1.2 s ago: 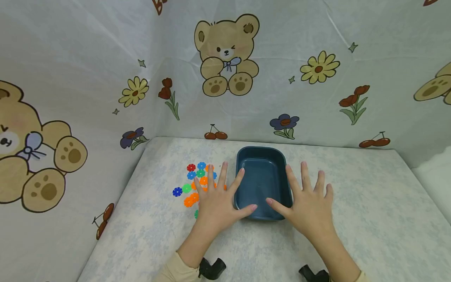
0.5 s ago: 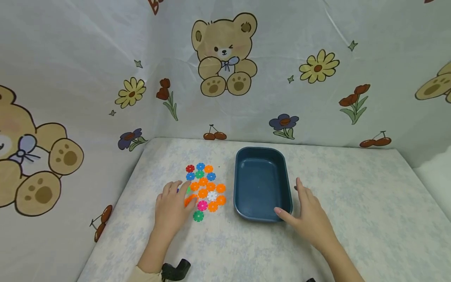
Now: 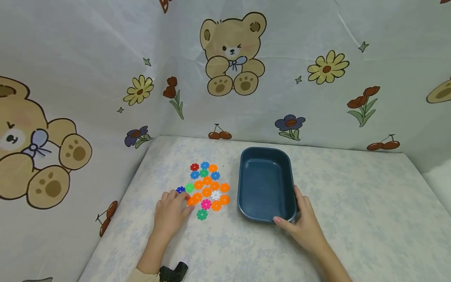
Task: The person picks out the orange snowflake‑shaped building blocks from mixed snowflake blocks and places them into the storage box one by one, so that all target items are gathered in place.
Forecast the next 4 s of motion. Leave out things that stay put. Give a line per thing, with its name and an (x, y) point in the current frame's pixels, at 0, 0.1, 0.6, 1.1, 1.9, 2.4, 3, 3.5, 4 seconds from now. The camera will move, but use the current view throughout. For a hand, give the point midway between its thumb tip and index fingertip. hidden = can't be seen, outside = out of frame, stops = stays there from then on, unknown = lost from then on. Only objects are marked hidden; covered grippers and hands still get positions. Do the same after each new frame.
orange snowflake block: (191, 201) (191, 201) (192, 200) (215, 187) (276, 159) (275, 166) stops
left hand: (194, 205) (194, 205) (197, 203) (222, 189) (280, 158) (278, 165) (276, 168) (277, 167) (280, 166)

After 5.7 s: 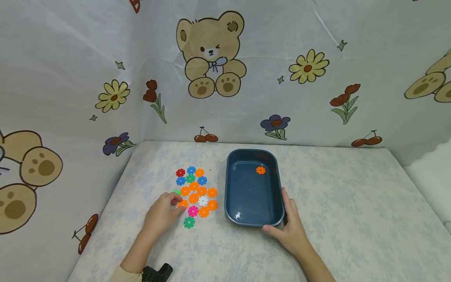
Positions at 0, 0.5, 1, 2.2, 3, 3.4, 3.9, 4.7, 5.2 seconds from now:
orange snowflake block: (183, 204) (187, 202) (226, 185) (262, 182) stops
left hand: (186, 207) (191, 204) (230, 183) (266, 180) (265, 180) (265, 177) (266, 174) (192, 186) (185, 196)

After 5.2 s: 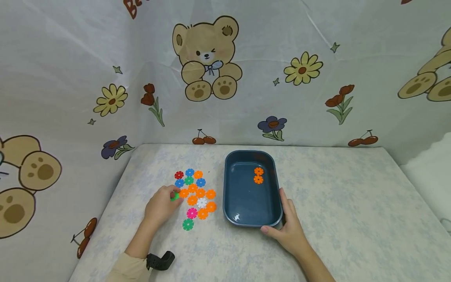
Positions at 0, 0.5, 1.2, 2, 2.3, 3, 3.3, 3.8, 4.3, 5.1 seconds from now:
orange snowflake block: (184, 193) (184, 194) (184, 193) (229, 185) (249, 187) (256, 190) stops
left hand: (184, 197) (186, 197) (188, 196) (232, 186) (252, 188) (261, 192) (261, 191) (262, 192) (262, 191) (241, 193)

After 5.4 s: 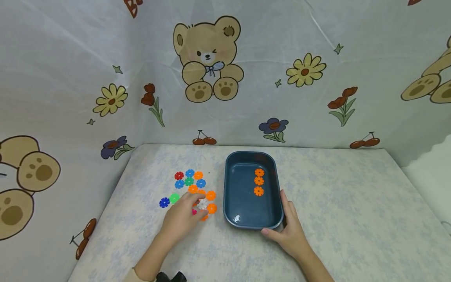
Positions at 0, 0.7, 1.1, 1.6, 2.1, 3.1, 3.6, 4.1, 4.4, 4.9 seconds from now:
orange snowflake block: (204, 218) (204, 218) (203, 215) (201, 216) (201, 214) (251, 198) (257, 202) stops
left hand: (211, 207) (206, 215) (207, 217) (206, 219) (208, 219) (258, 201) (264, 204) stops

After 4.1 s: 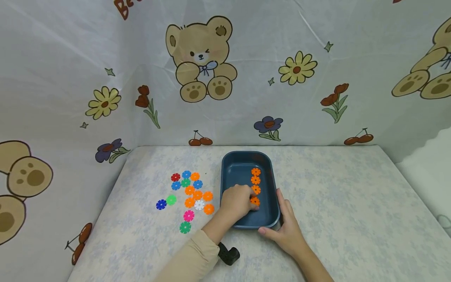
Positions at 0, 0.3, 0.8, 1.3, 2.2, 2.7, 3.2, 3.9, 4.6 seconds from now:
orange snowflake block: (209, 209) (209, 209) (209, 209) (209, 209) (209, 209) (208, 209) (206, 203) (242, 201) (255, 210)
left hand: (261, 203) (261, 203) (258, 203) (260, 193) (213, 211) (214, 213) (212, 205) (248, 203) (261, 211)

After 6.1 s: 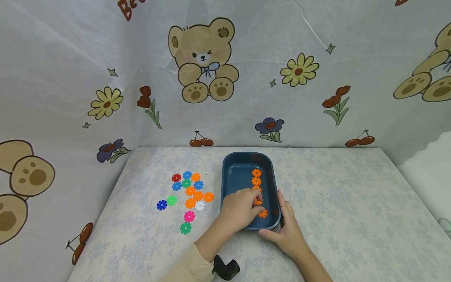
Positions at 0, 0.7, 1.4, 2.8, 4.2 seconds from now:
orange snowflake block: (209, 197) (209, 197) (209, 199) (242, 170) (246, 173)
left hand: (264, 208) (212, 197) (212, 201) (246, 167) (251, 169)

